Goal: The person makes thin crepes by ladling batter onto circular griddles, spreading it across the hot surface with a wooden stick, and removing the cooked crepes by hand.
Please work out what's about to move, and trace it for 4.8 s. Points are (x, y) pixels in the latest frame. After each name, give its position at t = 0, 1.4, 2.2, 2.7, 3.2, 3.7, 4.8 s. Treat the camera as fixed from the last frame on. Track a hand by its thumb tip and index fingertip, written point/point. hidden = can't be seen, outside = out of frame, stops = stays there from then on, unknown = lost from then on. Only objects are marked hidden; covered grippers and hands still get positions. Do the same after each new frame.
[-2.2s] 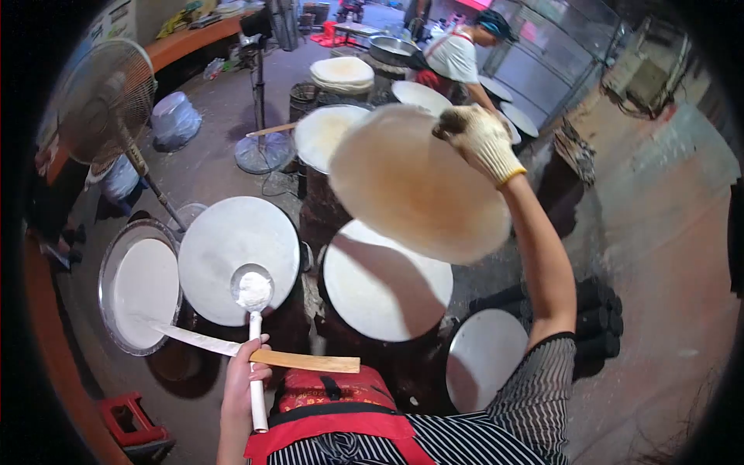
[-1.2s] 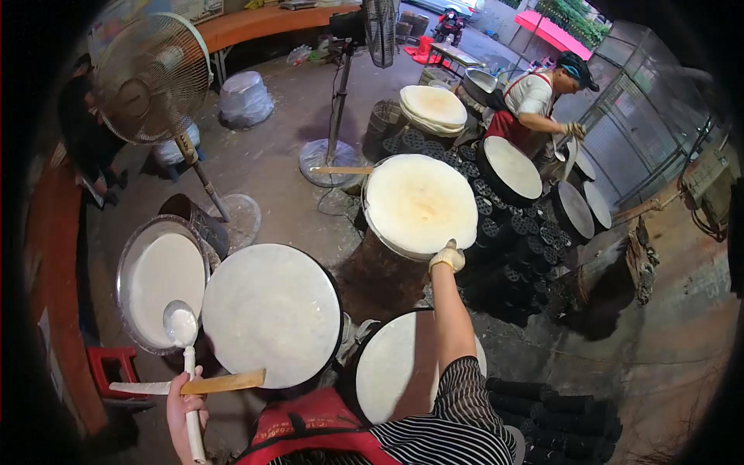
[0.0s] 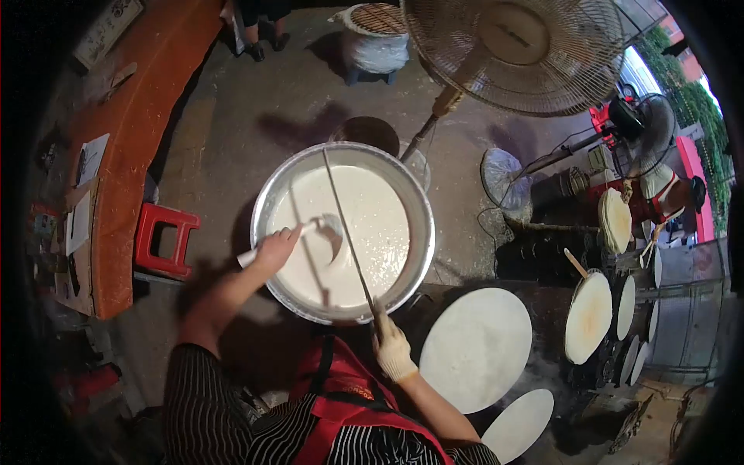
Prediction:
metal ladle with white handle: (300, 232) (279, 258) outside outside outside outside outside
long flat wooden stick: (352, 250) (351, 352) outside outside outside outside outside
left hand: (294, 252)/(302, 239) (272, 246)/(275, 265) outside outside outside outside outside
right hand: (376, 327)/(382, 301) (371, 417)/(378, 402) outside outside outside outside outside

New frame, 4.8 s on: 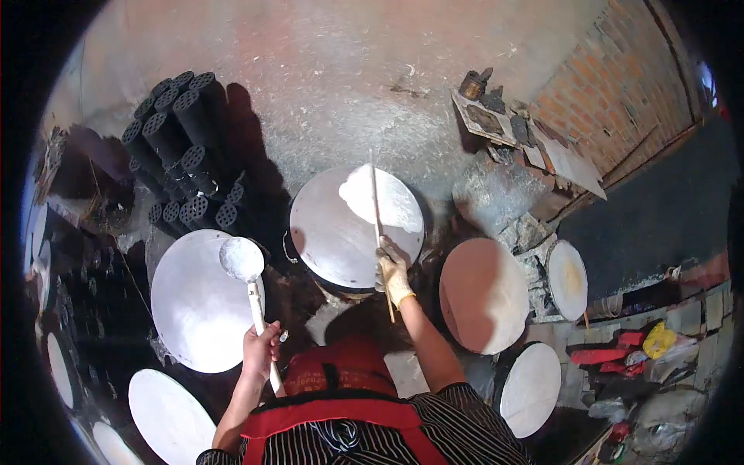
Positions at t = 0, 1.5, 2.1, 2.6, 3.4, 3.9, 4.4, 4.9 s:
metal ladle with white handle: (255, 300) (327, 348) (294, 354) (237, 421) (263, 417) (311, 396) (365, 375) (365, 356)
long flat wooden stick: (379, 230) (370, 208) (395, 278) (285, 244) (346, 290) (368, 302) (396, 271) (430, 268)
left hand: (276, 324)/(274, 329) (353, 351)/(355, 350) (318, 368)/(319, 366) (262, 439)/(258, 428) (287, 435)/(288, 427) (335, 414)/(328, 401) (384, 387)/(384, 386) (374, 368)/(374, 368)
right hand: (382, 250)/(379, 257) (412, 232)/(402, 227) (433, 316)/(426, 307) (282, 266)/(280, 261) (337, 304)/(330, 303) (378, 313)/(371, 312) (405, 290)/(398, 284) (429, 281)/(426, 275)

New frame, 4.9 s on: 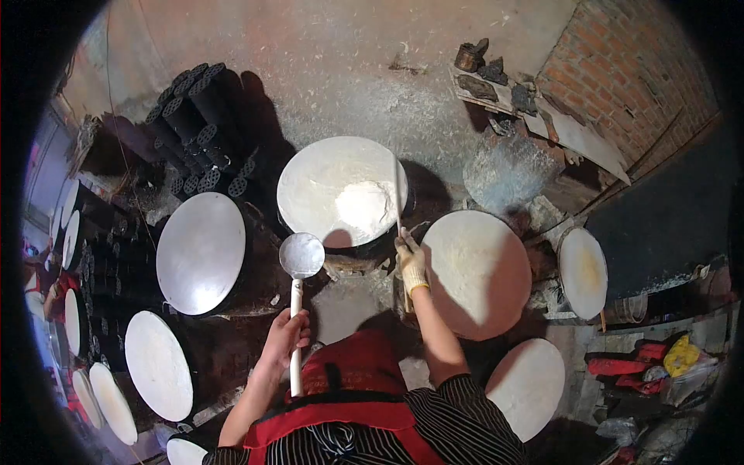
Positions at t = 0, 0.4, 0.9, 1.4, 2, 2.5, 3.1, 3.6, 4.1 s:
metal ladle with white handle: (296, 298) (308, 246) (298, 274) (192, 284) (158, 248) (158, 222) (128, 263) (141, 347) (167, 350)
long flat wooden stick: (400, 230) (397, 241) (404, 239) (354, 286) (240, 273) (220, 260) (191, 250) (193, 261) (196, 246)
left hand: (303, 312)/(305, 313) (318, 256)/(316, 261) (296, 281)/(302, 283) (190, 291)/(196, 290) (161, 250)/(166, 251) (154, 231)/(154, 230) (126, 280)/(126, 277) (148, 344)/(150, 352) (175, 343)/(178, 346)
right hand: (398, 243)/(396, 237) (396, 274)/(395, 263) (396, 269)/(393, 261) (394, 320)/(385, 317) (255, 290)/(247, 313) (220, 283)/(223, 273) (194, 261)/(194, 258) (201, 278)/(201, 271) (213, 262)/(210, 253)

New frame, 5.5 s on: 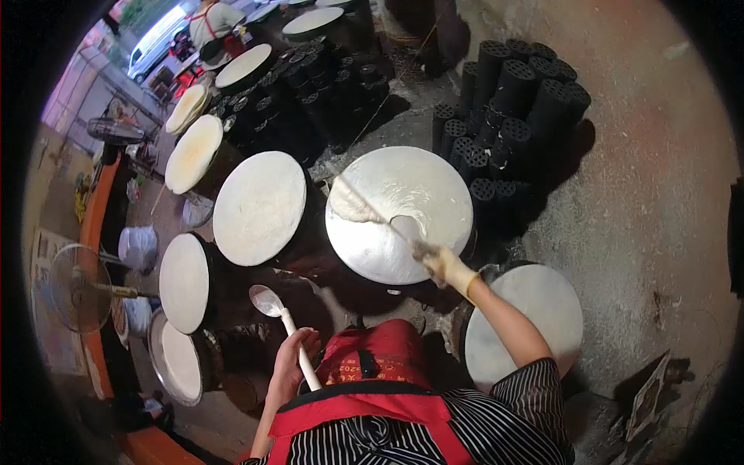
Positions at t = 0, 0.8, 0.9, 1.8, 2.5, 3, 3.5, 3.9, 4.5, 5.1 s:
metal ladle with white handle: (289, 327) (233, 294) (218, 299) (225, 323) (285, 345) (285, 329) (281, 320) (323, 265) (263, 298) (289, 369)
long flat wooden stick: (393, 229) (343, 277) (309, 232) (311, 286) (437, 259) (386, 286) (414, 279) (393, 305) (333, 300) (407, 440)
left hand: (304, 329)/(310, 329) (237, 307)/(246, 307) (223, 313)/(232, 311) (230, 336)/(238, 335) (295, 358)/(299, 358) (290, 342)/(291, 342) (283, 330)/(286, 332) (329, 276)/(327, 279) (266, 301)/(259, 304) (283, 373)/(287, 374)
right hand: (425, 260)/(417, 249) (320, 310)/(327, 302) (296, 261)/(303, 249) (313, 305)/(310, 305) (427, 296)/(432, 284) (388, 304)/(393, 291) (399, 305)/(407, 289) (381, 331)/(391, 319) (344, 332)/(353, 320) (384, 449)/(380, 441)

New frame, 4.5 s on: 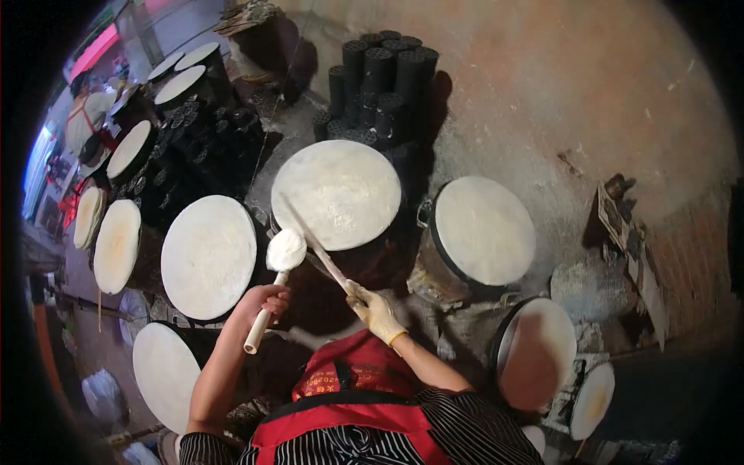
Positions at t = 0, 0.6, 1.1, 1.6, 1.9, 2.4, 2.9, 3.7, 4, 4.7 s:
metal ladle with white handle: (278, 285) (344, 329) (442, 346) (515, 328) (550, 346) (582, 385) (576, 400) (583, 324) (510, 320) (462, 360)
long flat wooden stick: (332, 267) (476, 331) (525, 313) (645, 316) (673, 432) (583, 446) (577, 427) (540, 410) (544, 382) (545, 368)
thin round crepe: (536, 353) (536, 353) (533, 356) (580, 363) (637, 397) (592, 402) stops
left hand: (282, 287)/(278, 292) (341, 337)/(345, 338) (439, 353)/(440, 352) (511, 335)/(510, 335) (546, 350)/(545, 350) (580, 389)/(578, 391) (571, 407)/(570, 400) (575, 332)/(574, 329) (509, 331)/(504, 333) (464, 365)/(462, 368)
right hand: (358, 288)/(358, 276) (468, 355)/(458, 354) (521, 362)/(539, 354) (616, 378)/(615, 375) (658, 425)/(653, 430) (582, 428)/(580, 427) (564, 437)/(563, 431) (529, 411)/(531, 407) (537, 383)/(534, 382) (530, 395)/(535, 386)

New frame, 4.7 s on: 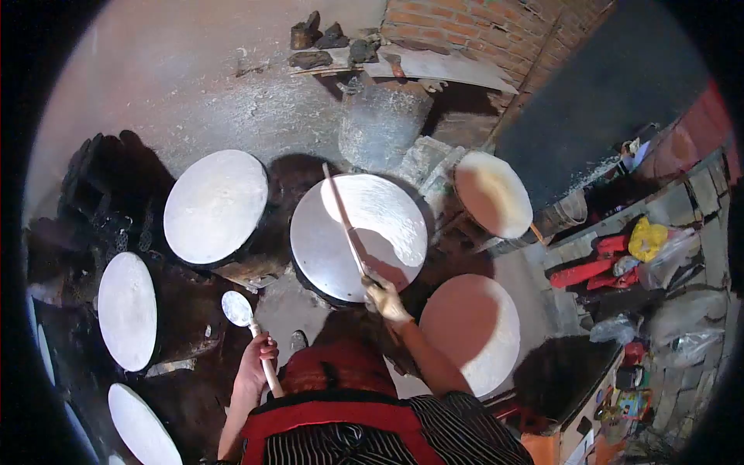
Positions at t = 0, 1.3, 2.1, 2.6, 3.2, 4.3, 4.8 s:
metal ladle with white handle: (256, 332) (281, 388) (210, 361) (181, 395) (211, 387) (292, 385) (263, 369)
long flat wooden stick: (353, 248) (377, 253) (331, 315) (289, 245) (297, 283) (381, 294) (388, 307)
left hand: (263, 333)/(264, 338) (292, 385)/(297, 383) (218, 370)/(222, 368) (191, 400)/(195, 403) (220, 394)/(226, 395) (301, 389)/(308, 390) (273, 381)/(274, 380)
right hand: (368, 283)/(365, 270) (414, 280)/(404, 274) (338, 369)/(345, 352) (268, 262)/(266, 259) (307, 305)/(307, 299) (379, 317)/(379, 307) (368, 327)/(375, 316)

